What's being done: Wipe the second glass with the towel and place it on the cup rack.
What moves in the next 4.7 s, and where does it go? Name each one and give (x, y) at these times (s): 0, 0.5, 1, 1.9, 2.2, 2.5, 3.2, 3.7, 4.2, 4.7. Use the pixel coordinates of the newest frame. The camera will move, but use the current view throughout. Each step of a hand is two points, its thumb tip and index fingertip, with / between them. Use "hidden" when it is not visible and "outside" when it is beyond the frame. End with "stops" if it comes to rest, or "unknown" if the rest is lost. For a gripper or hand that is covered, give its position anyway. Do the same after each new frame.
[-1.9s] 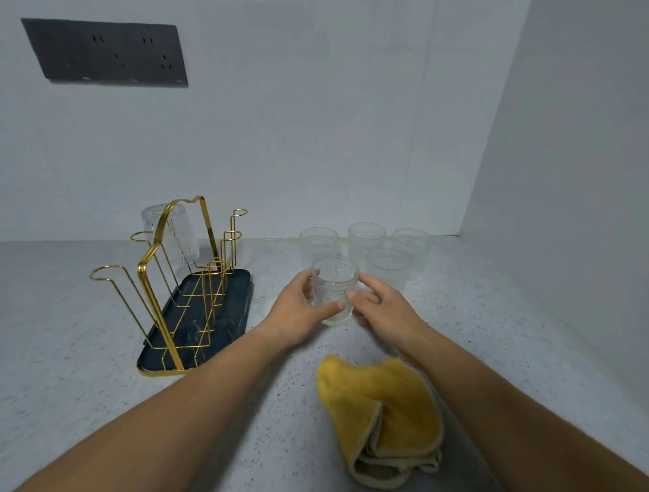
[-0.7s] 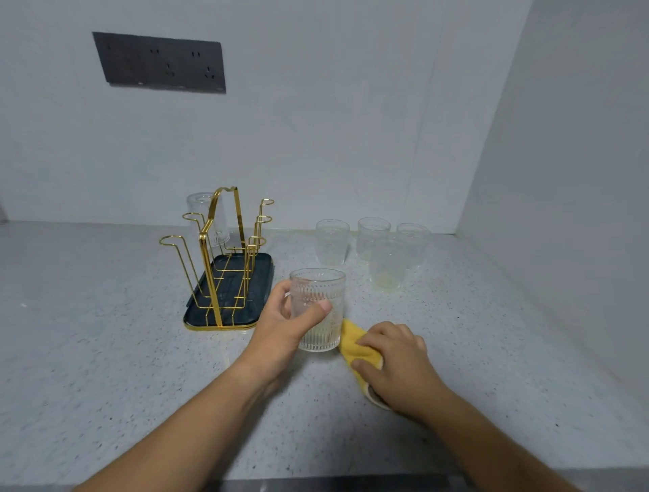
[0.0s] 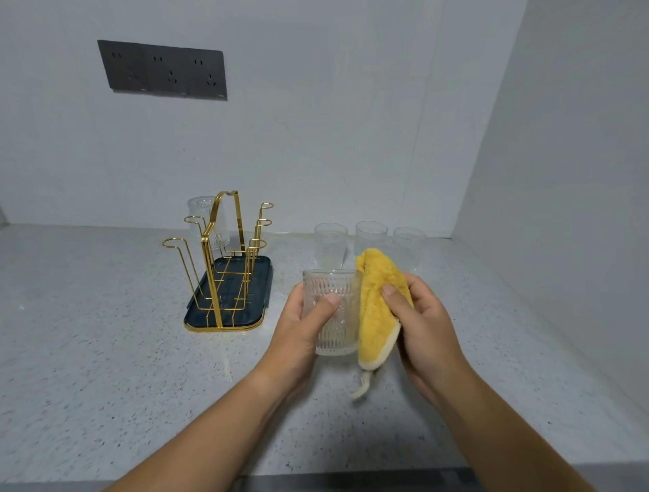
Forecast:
clear ribbed glass: (332, 311) (322, 288) (341, 289) (349, 283) (357, 282) (343, 282) (351, 272) (346, 253) (357, 268) (356, 262)
yellow towel: (381, 308) (351, 318) (360, 324) (369, 307) (386, 268) (364, 317) (380, 287) (373, 279) (371, 310) (387, 271)
left hand: (339, 299)/(335, 282) (340, 268)/(338, 265) (346, 256)/(351, 265) (356, 255)/(348, 272) (370, 265)/(374, 262) (345, 256)/(337, 264) (353, 245)/(363, 251) (373, 246)/(363, 243) (341, 237)/(349, 255) (365, 246)/(371, 244)
right hand: (383, 287)/(376, 278) (352, 304)/(351, 273) (367, 301)/(359, 280) (374, 287)/(368, 264) (394, 241)/(359, 244) (370, 298)/(358, 279) (385, 264)/(368, 254) (382, 254)/(373, 230) (379, 289)/(376, 265) (393, 248)/(375, 240)

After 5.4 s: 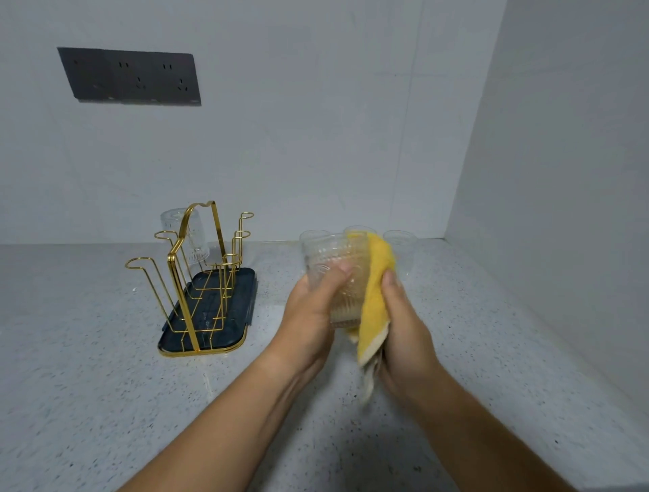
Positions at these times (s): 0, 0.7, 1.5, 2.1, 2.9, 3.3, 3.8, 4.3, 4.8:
clear ribbed glass: (339, 280) (342, 276) (337, 274) (355, 303) (333, 318) (321, 314) (334, 323) (338, 313) (340, 330)
yellow towel: (374, 298) (377, 279) (362, 326) (385, 257) (371, 311) (356, 321) (359, 345) (355, 330) (352, 358)
left hand: (352, 267)/(361, 262) (365, 270)/(364, 261) (354, 257)/(341, 255) (373, 298)/(369, 274) (344, 308)/(346, 290) (309, 277)/(341, 298) (321, 285)/(340, 310) (328, 271)/(340, 292) (329, 300)/(337, 320)
right hand: (380, 269)/(354, 262) (384, 249)/(352, 250) (371, 305)/(360, 282) (379, 234)/(373, 223) (354, 360)/(330, 310) (349, 386)/(335, 313) (349, 406)/(308, 344) (336, 284)/(336, 337) (346, 381)/(324, 370)

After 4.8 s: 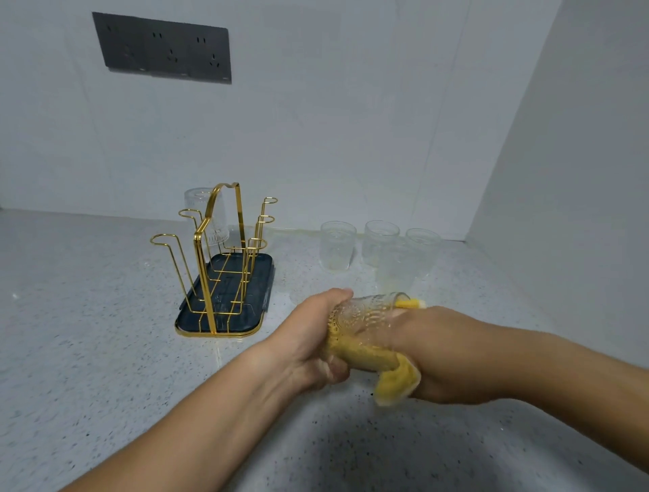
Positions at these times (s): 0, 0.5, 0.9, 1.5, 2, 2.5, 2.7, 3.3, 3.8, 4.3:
clear ribbed glass: (365, 327) (358, 305) (364, 301) (361, 300) (358, 310) (364, 304) (367, 305) (360, 310) (340, 293) (343, 290)
yellow towel: (379, 357) (387, 329) (375, 318) (373, 314) (369, 331) (375, 327) (380, 324) (374, 335) (384, 315) (379, 323)
left hand: (355, 295)/(364, 316) (346, 261)/(345, 289) (356, 254)/(366, 286) (350, 260)/(359, 286) (353, 272)/(363, 300) (349, 267)/(358, 294) (352, 262)/(363, 288) (352, 273)/(363, 297) (304, 253)/(310, 283) (315, 254)/(318, 273)
right hand: (372, 381)/(348, 366) (356, 315)/(351, 328) (348, 324)/(358, 336) (344, 323)/(346, 337) (353, 351)/(348, 348) (355, 342)/(352, 342) (354, 336)/(358, 341) (360, 355)/(353, 343) (409, 299)/(357, 290) (394, 299)/(368, 284)

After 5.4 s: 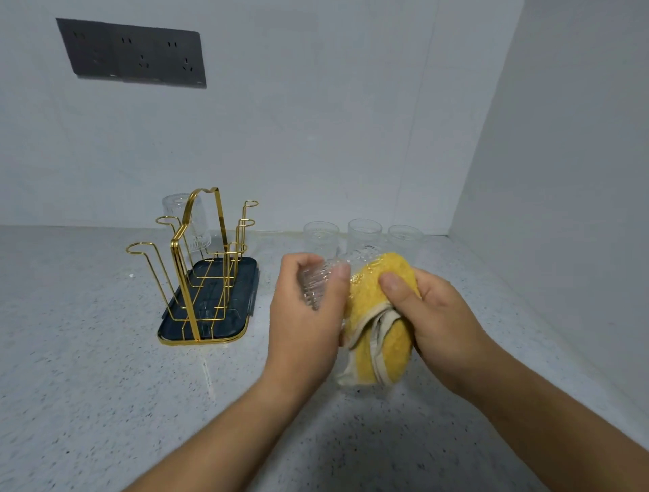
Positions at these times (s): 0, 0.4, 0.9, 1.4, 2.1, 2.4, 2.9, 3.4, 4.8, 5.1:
clear ribbed glass: (340, 284) (342, 300) (342, 297) (344, 290) (345, 300) (353, 326) (320, 276) (323, 267) (338, 269) (323, 265)
yellow towel: (379, 314) (370, 321) (365, 322) (369, 323) (373, 324) (407, 330) (394, 295) (377, 292) (382, 321) (359, 352)
left hand: (340, 257)/(329, 262) (340, 268)/(353, 295) (325, 260)/(332, 284) (324, 246)/(328, 274) (339, 261)/(358, 291) (379, 345)/(385, 319) (354, 278)/(340, 251) (358, 262)/(352, 251) (375, 272)/(346, 250) (364, 271)/(332, 247)
right hand: (383, 278)/(365, 298) (357, 333)/(377, 343) (355, 317)/(368, 335) (365, 303)/(361, 318) (360, 318)/(371, 336) (380, 302)/(381, 317) (424, 266)/(389, 253) (394, 260)/(354, 256) (396, 271)/(346, 270) (371, 294)/(335, 299)

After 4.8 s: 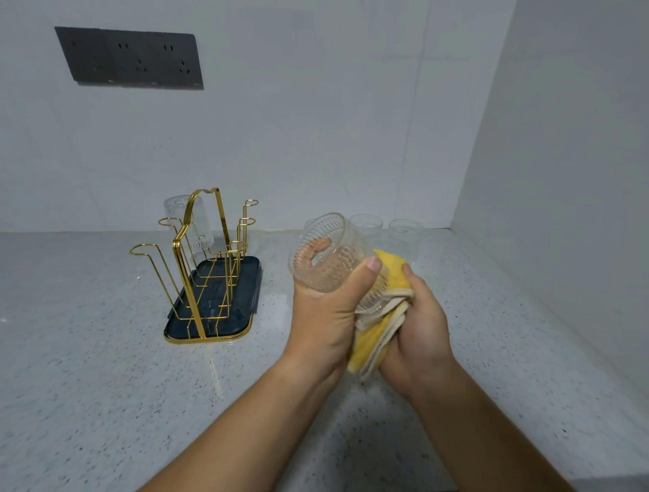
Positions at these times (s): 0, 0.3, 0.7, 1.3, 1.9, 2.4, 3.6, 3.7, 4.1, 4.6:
clear ribbed glass: (337, 264) (322, 260) (326, 282) (330, 316) (301, 267) (290, 199) (244, 167) (244, 171) (245, 191) (247, 210)
yellow towel: (380, 312) (358, 343) (395, 321) (420, 335) (418, 352) stops
left hand: (373, 265)/(345, 245) (363, 265)/(330, 242) (360, 277)/(331, 258) (365, 308)/(340, 288) (329, 258)/(308, 238) (296, 201)/(274, 150) (239, 118)/(252, 152) (232, 111)/(248, 154) (232, 123)/(240, 177) (252, 133)/(233, 176)
right hand: (395, 264)/(345, 265) (371, 288)/(335, 294) (394, 284)/(374, 295) (386, 327)/(380, 315) (329, 273)/(291, 274) (308, 183)/(305, 188) (242, 152)/(243, 146) (242, 157)/(244, 148) (240, 181)/(244, 168) (241, 204)/(245, 189)

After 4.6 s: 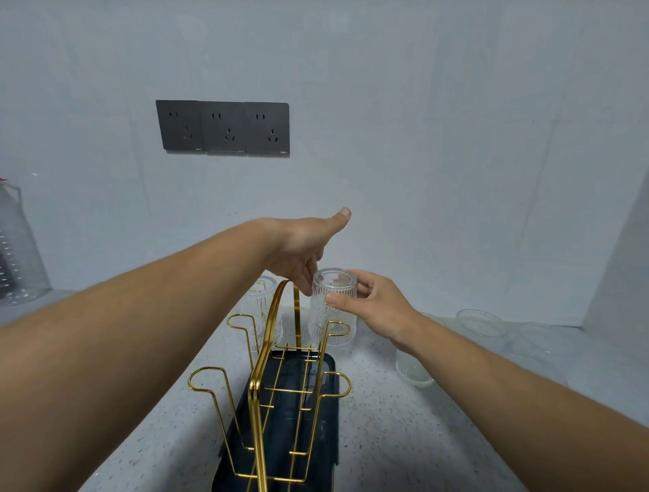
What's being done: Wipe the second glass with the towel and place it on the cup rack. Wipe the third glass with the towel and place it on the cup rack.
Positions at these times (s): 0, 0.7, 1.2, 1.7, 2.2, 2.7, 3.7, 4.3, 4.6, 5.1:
clear ribbed glass: (334, 305) (335, 318) (339, 323) stops
yellow towel: outside outside outside outside outside outside outside outside (551, 482) (538, 481)
clear ribbed glass: (531, 373) (531, 373) (531, 373) (531, 373) (531, 373) (535, 406) outside outside outside outside
left hand: (351, 213)/(316, 256) (361, 232)/(324, 260) (357, 226)/(325, 242) (503, 268)/(480, 278) (580, 461)/(487, 378) (583, 423)/(514, 365) outside outside/(511, 474) outside outside/(577, 485)
right hand: (327, 297)/(331, 275) (327, 310)/(331, 289) (335, 306)/(357, 269) (582, 334)/(570, 343) (596, 432)/(586, 411) (557, 402)/(543, 382) outside outside outside outside

